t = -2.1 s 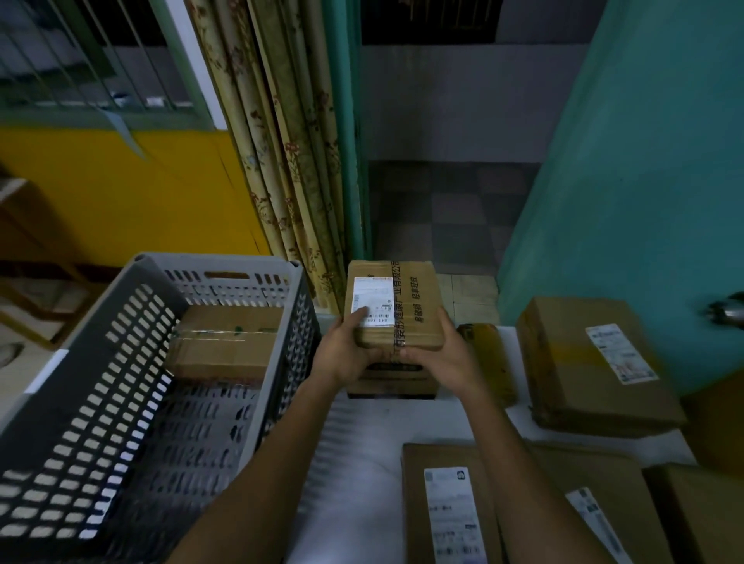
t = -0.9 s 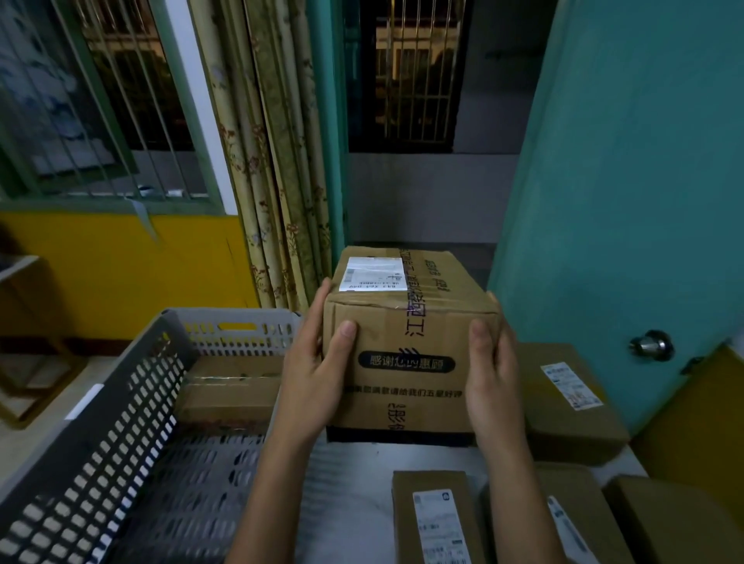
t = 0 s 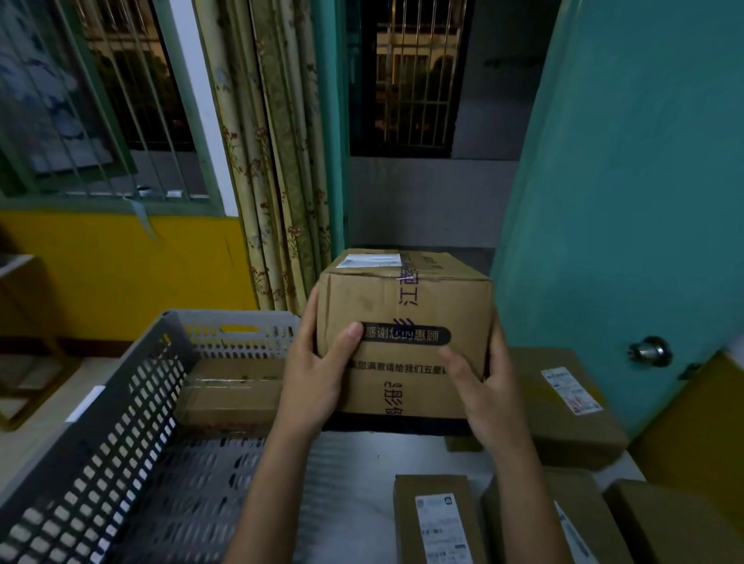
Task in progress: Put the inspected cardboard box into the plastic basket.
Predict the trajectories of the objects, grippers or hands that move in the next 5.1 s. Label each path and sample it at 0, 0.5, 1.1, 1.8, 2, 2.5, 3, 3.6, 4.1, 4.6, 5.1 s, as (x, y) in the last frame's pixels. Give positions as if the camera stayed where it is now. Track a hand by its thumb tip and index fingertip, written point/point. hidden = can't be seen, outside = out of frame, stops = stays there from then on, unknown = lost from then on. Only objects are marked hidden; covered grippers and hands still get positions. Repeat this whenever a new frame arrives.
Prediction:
cardboard box with black stripe and Chinese print: (403, 341) (420, 340) (417, 322) (420, 323) (420, 336) (400, 368) (414, 381) (427, 366) (415, 339) (419, 321) (422, 319)
left hand: (361, 320)/(324, 278) (382, 346)/(347, 295) (366, 338)/(344, 294) (398, 375)/(339, 293) (391, 376)/(340, 286) (369, 338)/(332, 290) (370, 335)/(343, 290) (379, 361)/(352, 296) (363, 324)/(337, 280) (370, 351)/(345, 287) (393, 373)/(346, 284)
right hand: (442, 340)/(476, 295) (489, 322)/(498, 288) (474, 337)/(491, 293) (489, 348)/(497, 303) (490, 328)/(499, 303) (491, 335)/(477, 296) (481, 332)/(480, 299) (491, 337)/(504, 302) (468, 348)/(483, 297) (499, 319)/(493, 297) (493, 338)/(498, 311)

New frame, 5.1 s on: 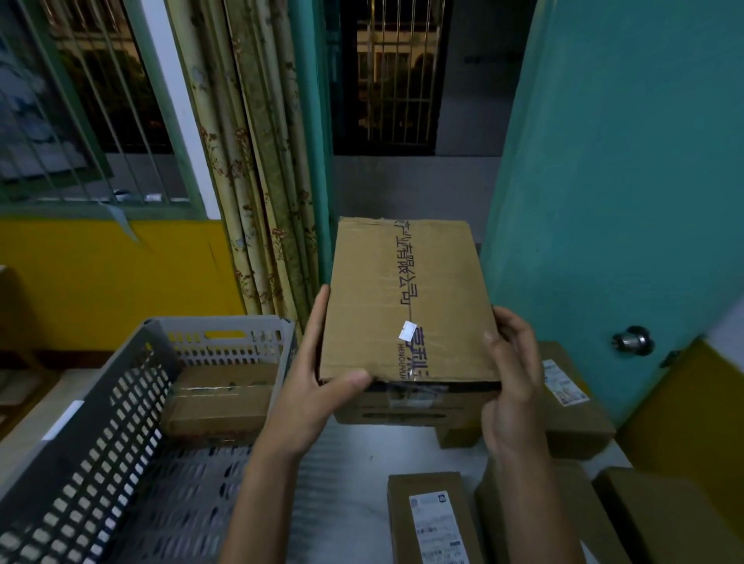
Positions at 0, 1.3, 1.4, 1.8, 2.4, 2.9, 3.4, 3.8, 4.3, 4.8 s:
cardboard box with black stripe and Chinese print: (408, 320) (407, 354) (410, 352) (404, 328) (412, 315) (410, 333) (406, 346) (375, 340) (366, 347) (378, 328)
left hand: (380, 376)/(330, 286) (368, 339)/(341, 297) (367, 340)/(338, 290) (364, 340)/(326, 286) (362, 342)/(332, 289) (377, 368)/(332, 287) (382, 359)/(328, 289) (344, 317)/(307, 290) (310, 307)/(292, 300) (350, 313)/(314, 278)
right hand: (480, 336)/(484, 308) (470, 340)/(478, 298) (475, 337)/(480, 300) (456, 340)/(480, 295) (469, 344)/(490, 299) (462, 360)/(484, 298) (433, 358)/(484, 295) (427, 367)/(447, 305) (466, 336)/(475, 318) (449, 348)/(450, 340)

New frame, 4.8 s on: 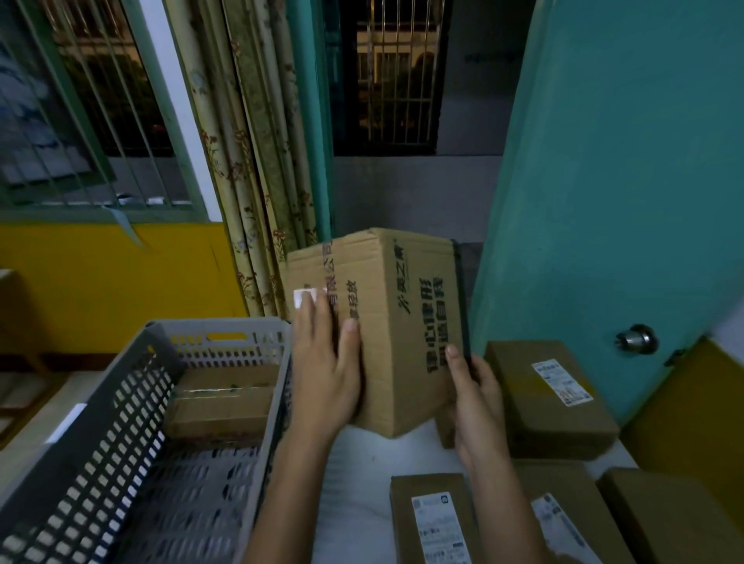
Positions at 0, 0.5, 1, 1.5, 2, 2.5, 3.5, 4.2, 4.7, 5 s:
cardboard box with black stripe and Chinese print: (377, 329) (402, 301) (397, 316) (417, 358) (418, 363) (404, 341) (397, 316) (410, 351) (410, 378) (413, 380)
left hand: (348, 315)/(312, 280) (374, 336)/(330, 278) (375, 384)/(334, 306) (365, 328)/(348, 306) (368, 324)/(360, 319) (363, 339)/(352, 308) (355, 320)/(332, 295) (365, 339)/(341, 316) (365, 332)/(349, 335) (381, 346)/(345, 324)
right hand: (448, 349)/(449, 340) (452, 348)/(467, 326) (459, 354)/(464, 333) (482, 327)/(479, 331) (499, 321)/(475, 328) (469, 331)/(468, 314) (462, 343)/(471, 336) (469, 342)/(471, 332) (473, 336)/(461, 341) (483, 326)/(467, 338)

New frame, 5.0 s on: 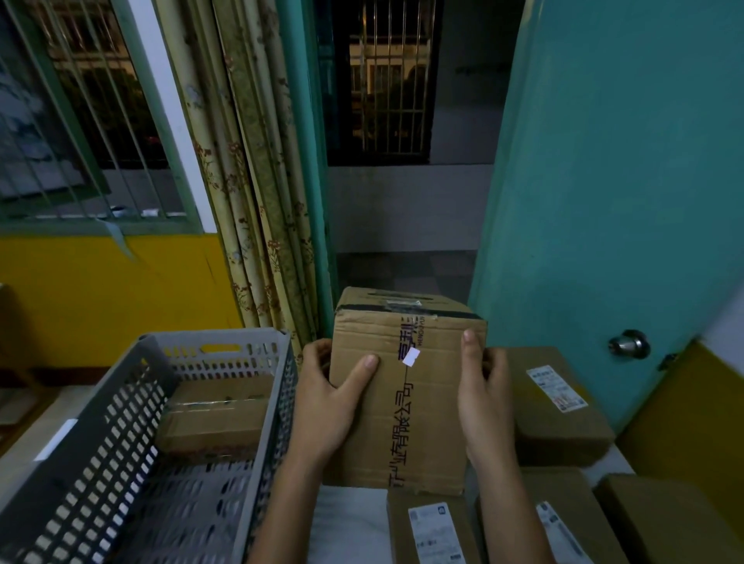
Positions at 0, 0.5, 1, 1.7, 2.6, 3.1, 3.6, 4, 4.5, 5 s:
cardboard box with black stripe and Chinese print: (406, 390) (378, 386) (386, 366) (411, 325) (397, 379) (399, 396) (390, 376) (383, 345) (389, 322) (389, 321)
left hand: (373, 356)/(338, 334) (320, 335)/(320, 329) (327, 330)/(307, 309) (380, 352)/(342, 307) (353, 343)/(340, 358) (353, 343)/(341, 349) (339, 330)/(322, 327) (347, 346)/(325, 308) (352, 357)/(332, 320) (332, 352)/(311, 316)
right hand: (474, 334)/(459, 347) (456, 349)/(465, 330) (455, 361)/(459, 354) (461, 351)/(468, 332) (450, 358)/(453, 363) (458, 349)/(454, 357) (428, 362)/(440, 337) (426, 362)/(444, 327) (461, 345)/(454, 321) (465, 355)/(475, 337)

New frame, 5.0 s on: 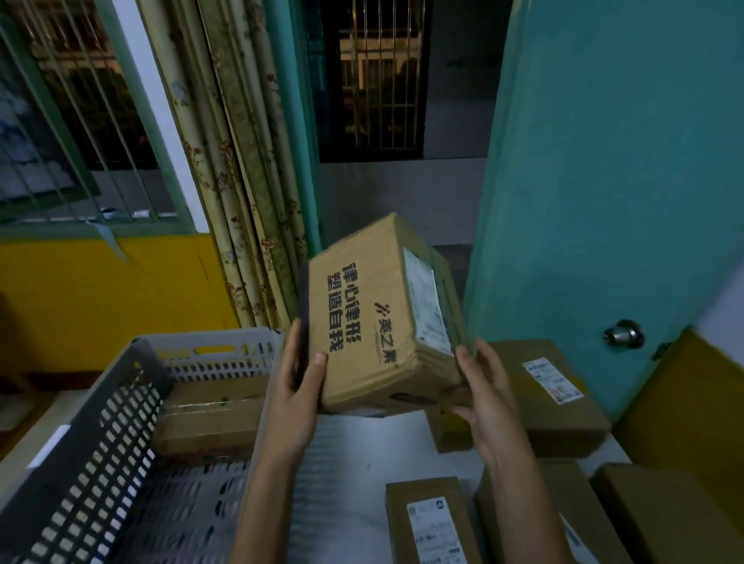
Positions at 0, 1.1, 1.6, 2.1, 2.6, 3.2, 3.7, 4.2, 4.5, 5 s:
cardboard box with black stripe and Chinese print: (381, 319) (400, 358) (401, 378) (391, 376) (382, 351) (381, 326) (386, 352) (395, 368) (416, 351) (400, 360)
left hand: (324, 351)/(302, 315) (364, 355)/(339, 349) (360, 344)/(341, 340) (352, 341)/(337, 335) (342, 340)/(327, 311) (333, 333)/(315, 305) (357, 341)/(313, 295) (368, 362)/(329, 307) (382, 373)/(341, 312) (356, 337)/(328, 309)
right hand: (458, 351)/(468, 332) (447, 358)/(457, 352) (455, 340)/(455, 346) (444, 344)/(446, 339) (422, 359)/(443, 320) (422, 356)/(441, 311) (410, 374)/(458, 306) (419, 366)/(462, 312) (447, 347)/(478, 314) (430, 364)/(461, 317)

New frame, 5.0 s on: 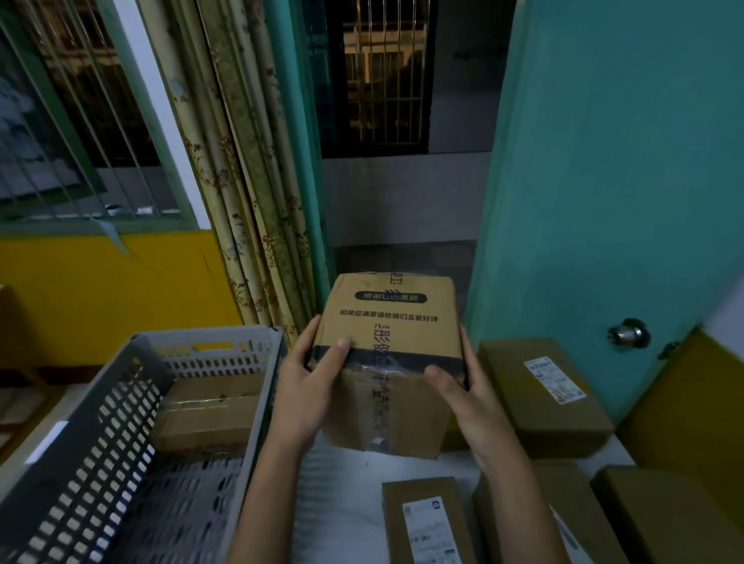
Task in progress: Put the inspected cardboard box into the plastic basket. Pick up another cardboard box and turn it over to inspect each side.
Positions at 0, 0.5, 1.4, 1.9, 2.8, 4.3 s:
cardboard box with black stripe and Chinese print: (391, 361) (395, 346) (368, 374) (358, 377) (361, 388) (367, 397)
narrow plain cardboard box with white label: (427, 527) (427, 527) (427, 527) (427, 527) (427, 527) (437, 548)
left hand: (346, 337)/(319, 308) (357, 349)/(337, 327) (324, 367)/(310, 351) (331, 384)/(317, 374) (332, 395)/(320, 383) (437, 539)/(394, 493)
right hand: (419, 366)/(455, 317) (432, 370)/(458, 322) (404, 373)/(413, 357) (383, 398)/(393, 382) (384, 400)/(396, 390) (434, 521)/(444, 481)

